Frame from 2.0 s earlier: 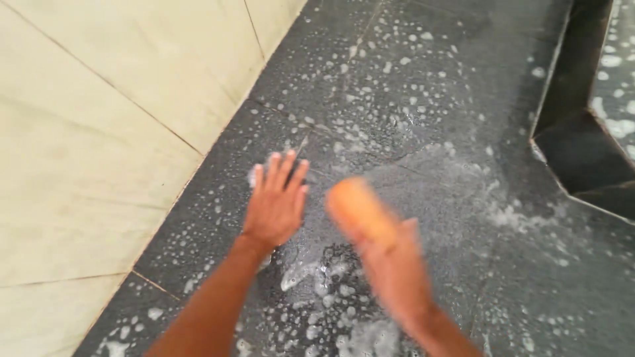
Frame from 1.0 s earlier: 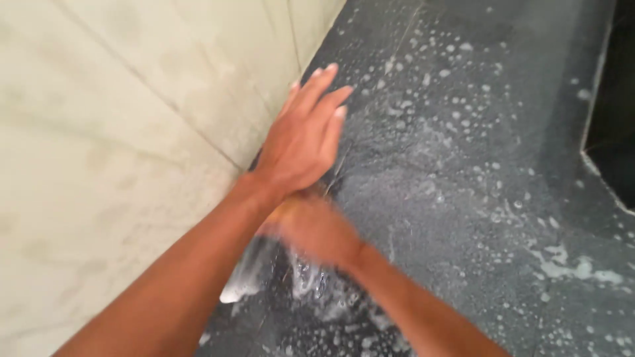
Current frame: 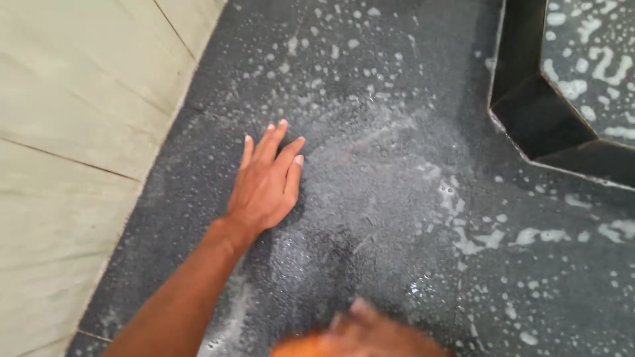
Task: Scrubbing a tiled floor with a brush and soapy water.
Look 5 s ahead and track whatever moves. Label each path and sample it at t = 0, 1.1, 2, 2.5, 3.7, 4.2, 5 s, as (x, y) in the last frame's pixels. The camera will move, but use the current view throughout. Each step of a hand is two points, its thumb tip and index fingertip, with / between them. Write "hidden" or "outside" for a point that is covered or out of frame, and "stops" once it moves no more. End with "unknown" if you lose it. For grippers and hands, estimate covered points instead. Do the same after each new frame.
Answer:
orange scrub brush: (306, 347) (416, 196) (515, 236) (561, 356) outside outside outside
left hand: (296, 164)/(298, 142) (342, 229)/(337, 191) (427, 275)/(422, 235) (486, 317)/(486, 275) (499, 320)/(507, 281) (497, 321)/(506, 283) (492, 320)/(500, 281)
right hand: (353, 344)/(341, 315) (418, 235)/(424, 211) (513, 262)/(528, 252) outside outside outside outside

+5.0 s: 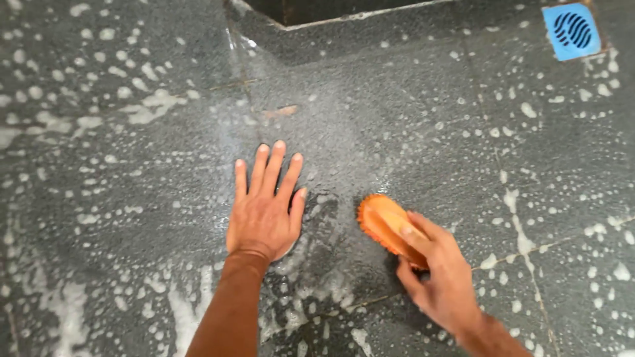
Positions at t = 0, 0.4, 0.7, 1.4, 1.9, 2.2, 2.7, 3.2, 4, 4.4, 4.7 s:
orange scrub brush: (395, 230) (311, 272) (299, 305) (419, 208) (457, 212) (459, 212) (570, 241) (534, 224) (608, 166) (634, 143) outside
left hand: (303, 194)/(297, 156) (302, 194)/(297, 155) (304, 193)/(297, 155) (306, 191)/(301, 154) (307, 193)/(300, 156) (304, 197)/(298, 159) (441, 223)/(446, 186) (489, 189)/(497, 155) stops
right hand: (396, 271)/(397, 246) (324, 291)/(298, 284) (312, 354)/(314, 340) (419, 243)/(411, 220) (452, 238)/(471, 207) (450, 236)/(475, 208) (540, 261)/(565, 240) (558, 237)/(588, 218) outside outside (591, 139)/(628, 113)

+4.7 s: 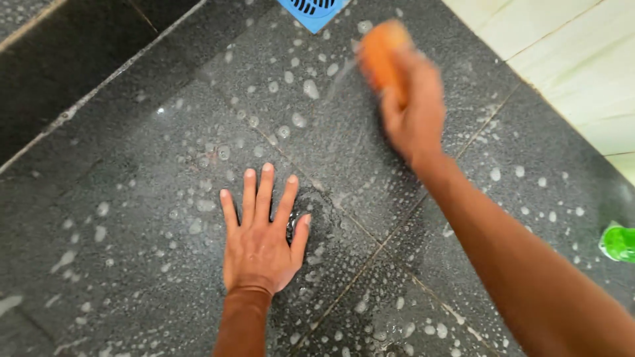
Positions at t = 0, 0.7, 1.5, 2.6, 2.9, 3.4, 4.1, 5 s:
orange scrub brush: (386, 61) (237, 145) (190, 128) (431, 78) (375, 176) (417, 218) (429, 217) (507, 251)
left hand: (305, 218)/(291, 177) (305, 220)/(288, 181) (304, 217)/(289, 177) (303, 218)/(288, 177) (303, 217)/(289, 175) (303, 216)/(288, 175) (323, 234)/(307, 192) (426, 281)/(416, 241)
right hand: (372, 109)/(376, 74) (270, 151)/(242, 119) (224, 133)/(185, 98) (411, 115)/(422, 82) (393, 196)/(390, 166) (422, 245)/(431, 215) (428, 249)/(446, 218) (507, 294)/(522, 274)

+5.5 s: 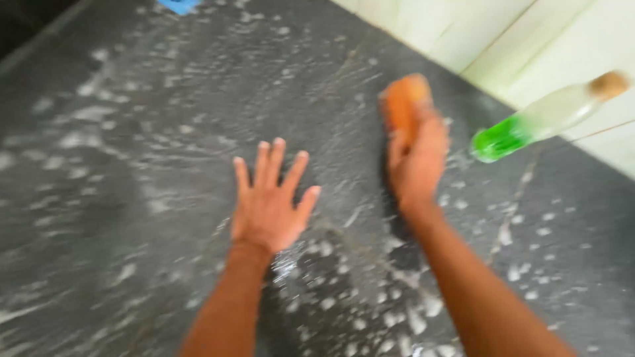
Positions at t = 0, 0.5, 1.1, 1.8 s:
orange scrub brush: (407, 109) (389, 146) (419, 178) (419, 178)
clear bottle of green soap: (548, 117) (548, 117) (548, 117) outside
left hand: (317, 192)/(301, 152) (321, 185)/(307, 147) (409, 232)/(399, 193) (436, 228)/(447, 193)
right hand: (402, 129)/(416, 107) (388, 172)/(406, 136) (482, 189)/(508, 177) (555, 156)/(614, 160)

